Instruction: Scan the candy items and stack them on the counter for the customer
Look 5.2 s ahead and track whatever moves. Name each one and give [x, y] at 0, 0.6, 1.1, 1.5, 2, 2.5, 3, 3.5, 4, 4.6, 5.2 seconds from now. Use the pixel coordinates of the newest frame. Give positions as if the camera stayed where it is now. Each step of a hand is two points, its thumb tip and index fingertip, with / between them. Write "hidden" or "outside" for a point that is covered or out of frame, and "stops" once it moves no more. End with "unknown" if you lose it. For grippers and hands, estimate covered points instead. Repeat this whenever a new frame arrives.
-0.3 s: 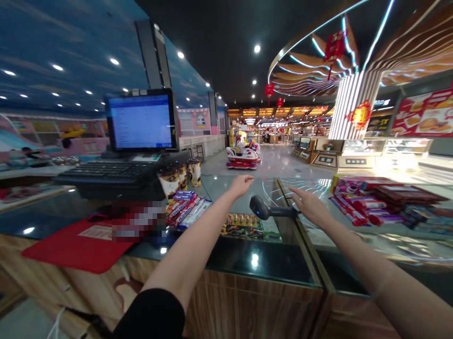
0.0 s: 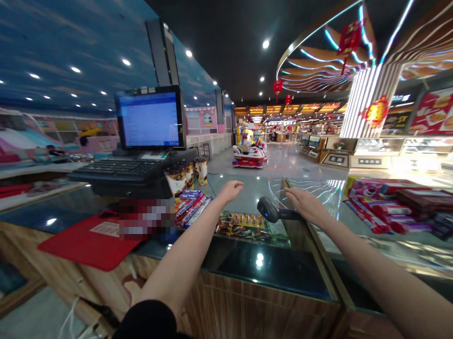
long red candy stick pack: hidden [213, 215] [223, 210] [247, 188] [270, 186] [277, 191] [270, 191] [269, 194] [269, 192] [270, 187] [267, 192]
left hand: [241, 187]/[244, 186] [227, 205]/[225, 202] [236, 203]/[236, 196] [252, 190]/[253, 177] [270, 191]/[274, 180] [276, 195]/[281, 186] [273, 194]/[277, 181] [249, 200]/[257, 195] [255, 200]/[256, 195] [252, 185]/[251, 189] [258, 195]/[258, 192]
right hand: [287, 194]/[283, 190] [281, 197]/[276, 200] [282, 197]/[278, 200] [279, 194]/[275, 193] [273, 194]/[270, 184] [274, 197]/[271, 191] [274, 197]/[272, 193] [276, 197]/[274, 194] [278, 192]/[276, 191] [282, 192]/[282, 185] [283, 195]/[280, 191]

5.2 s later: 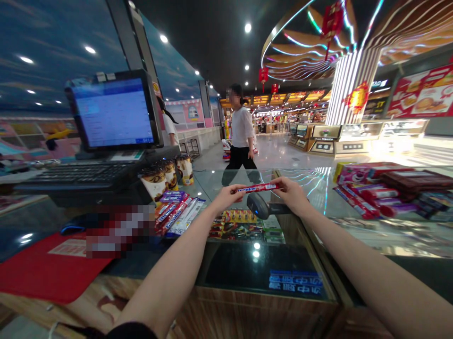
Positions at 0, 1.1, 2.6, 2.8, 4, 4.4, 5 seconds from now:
long red candy stick pack: [256, 188] [237, 185] [235, 186] [235, 186] [245, 183] [250, 181] [263, 174]
left hand: [247, 192]/[248, 188] [229, 190]/[229, 186] [226, 191]/[228, 186] [226, 191]/[228, 186] [235, 188]/[237, 182] unknown
right hand: [273, 189]/[270, 185] [273, 214]/[266, 201] [274, 209]/[270, 196] [274, 211]/[269, 197] [271, 188]/[266, 179] [271, 186]/[267, 176] [286, 188]/[281, 176]

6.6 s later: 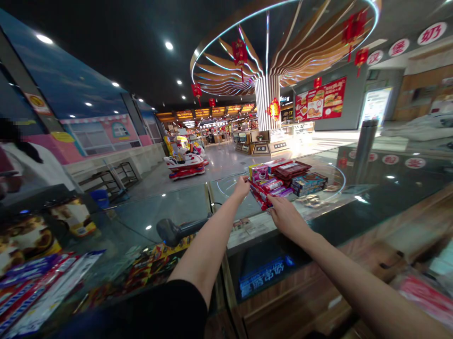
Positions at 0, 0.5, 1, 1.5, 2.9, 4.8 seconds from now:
long red candy stick pack: [258, 193] [258, 196] [259, 196] [258, 195] [254, 205] hidden
long white and blue candy stick pack: [60, 296] [60, 296] [60, 296] [60, 296] [60, 296] [52, 305]
left hand: [251, 183]/[250, 178] [253, 187]/[254, 181] [252, 190]/[256, 182] [251, 190]/[254, 182] [174, 204]/[182, 195] [117, 261]/[128, 256]
right hand: [273, 208]/[265, 197] [271, 212]/[264, 199] [271, 214]/[262, 199] [271, 213]/[262, 199] [230, 216]/[223, 206] [203, 215]/[202, 214]

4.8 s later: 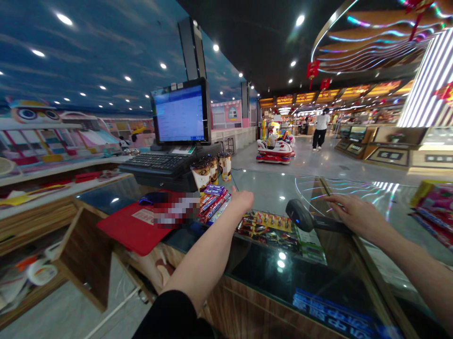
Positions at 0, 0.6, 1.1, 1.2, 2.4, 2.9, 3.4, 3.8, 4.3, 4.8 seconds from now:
black handheld barcode scanner: [310, 218] [310, 218] [310, 218] [310, 218] [310, 218] [310, 218] [310, 218] [310, 218] [308, 215] [308, 207]
long white and blue candy stick pack: [224, 206] [257, 206] [262, 203] [262, 203] [307, 187] [307, 186] [304, 184] [293, 182] [277, 181] [274, 182]
left hand: [249, 201]/[251, 201] [278, 199]/[287, 190] [259, 211]/[258, 204] [260, 212]/[257, 206] [290, 195]/[294, 181] [288, 190]/[286, 177] [285, 187]/[284, 183] [275, 182]/[272, 181] [264, 180]/[261, 180] [261, 181]/[259, 180]
right hand: [331, 202]/[324, 201] [332, 204]/[324, 203] [332, 205]/[325, 204] [332, 205]/[325, 204] [321, 189]/[321, 183] [323, 188]/[327, 188] [325, 187]/[327, 186] [324, 191]/[322, 185] [321, 231]/[310, 210] [318, 222]/[308, 203]

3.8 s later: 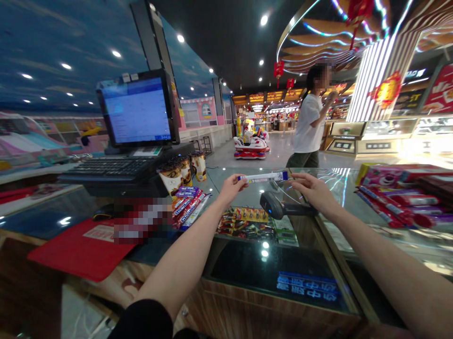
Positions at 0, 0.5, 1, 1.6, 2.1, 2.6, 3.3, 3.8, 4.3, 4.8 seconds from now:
long white and blue candy stick pack: [263, 177] [250, 178] [248, 179] [249, 180] [249, 180] [250, 181] [248, 179] [248, 179] [248, 179] [252, 179]
left hand: [249, 179]/[246, 178] [238, 179]/[236, 178] [236, 180]/[234, 178] [236, 181]/[235, 179] [236, 181]/[234, 180] [235, 182]/[235, 180] [236, 180]/[234, 179] [236, 180]/[234, 179] [236, 179]/[234, 178] [240, 180]/[237, 178]
right hand: [291, 183]/[290, 177] [292, 220]/[282, 202] [288, 211]/[279, 196] [288, 212]/[280, 196] [289, 213]/[281, 197] [289, 212]/[281, 198] [288, 212]/[281, 196] [288, 213]/[281, 198] [286, 222]/[276, 205] [290, 191]/[283, 182]

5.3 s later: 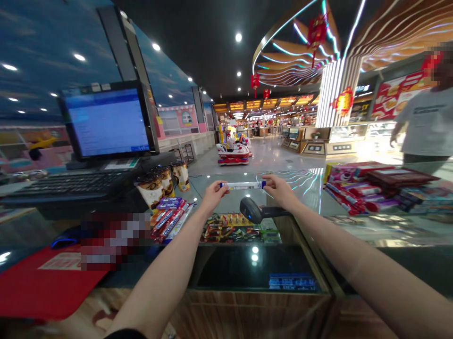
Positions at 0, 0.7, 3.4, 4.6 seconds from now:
long white and blue candy stick pack: [242, 186] [268, 174] [338, 192] hidden
left hand: [231, 185]/[228, 184] [256, 171]/[250, 167] [331, 165]/[332, 172] [264, 165]/[268, 173]
right hand: [264, 187]/[261, 179] [293, 183]/[287, 181] [378, 212]/[364, 208] [319, 201]/[311, 199]

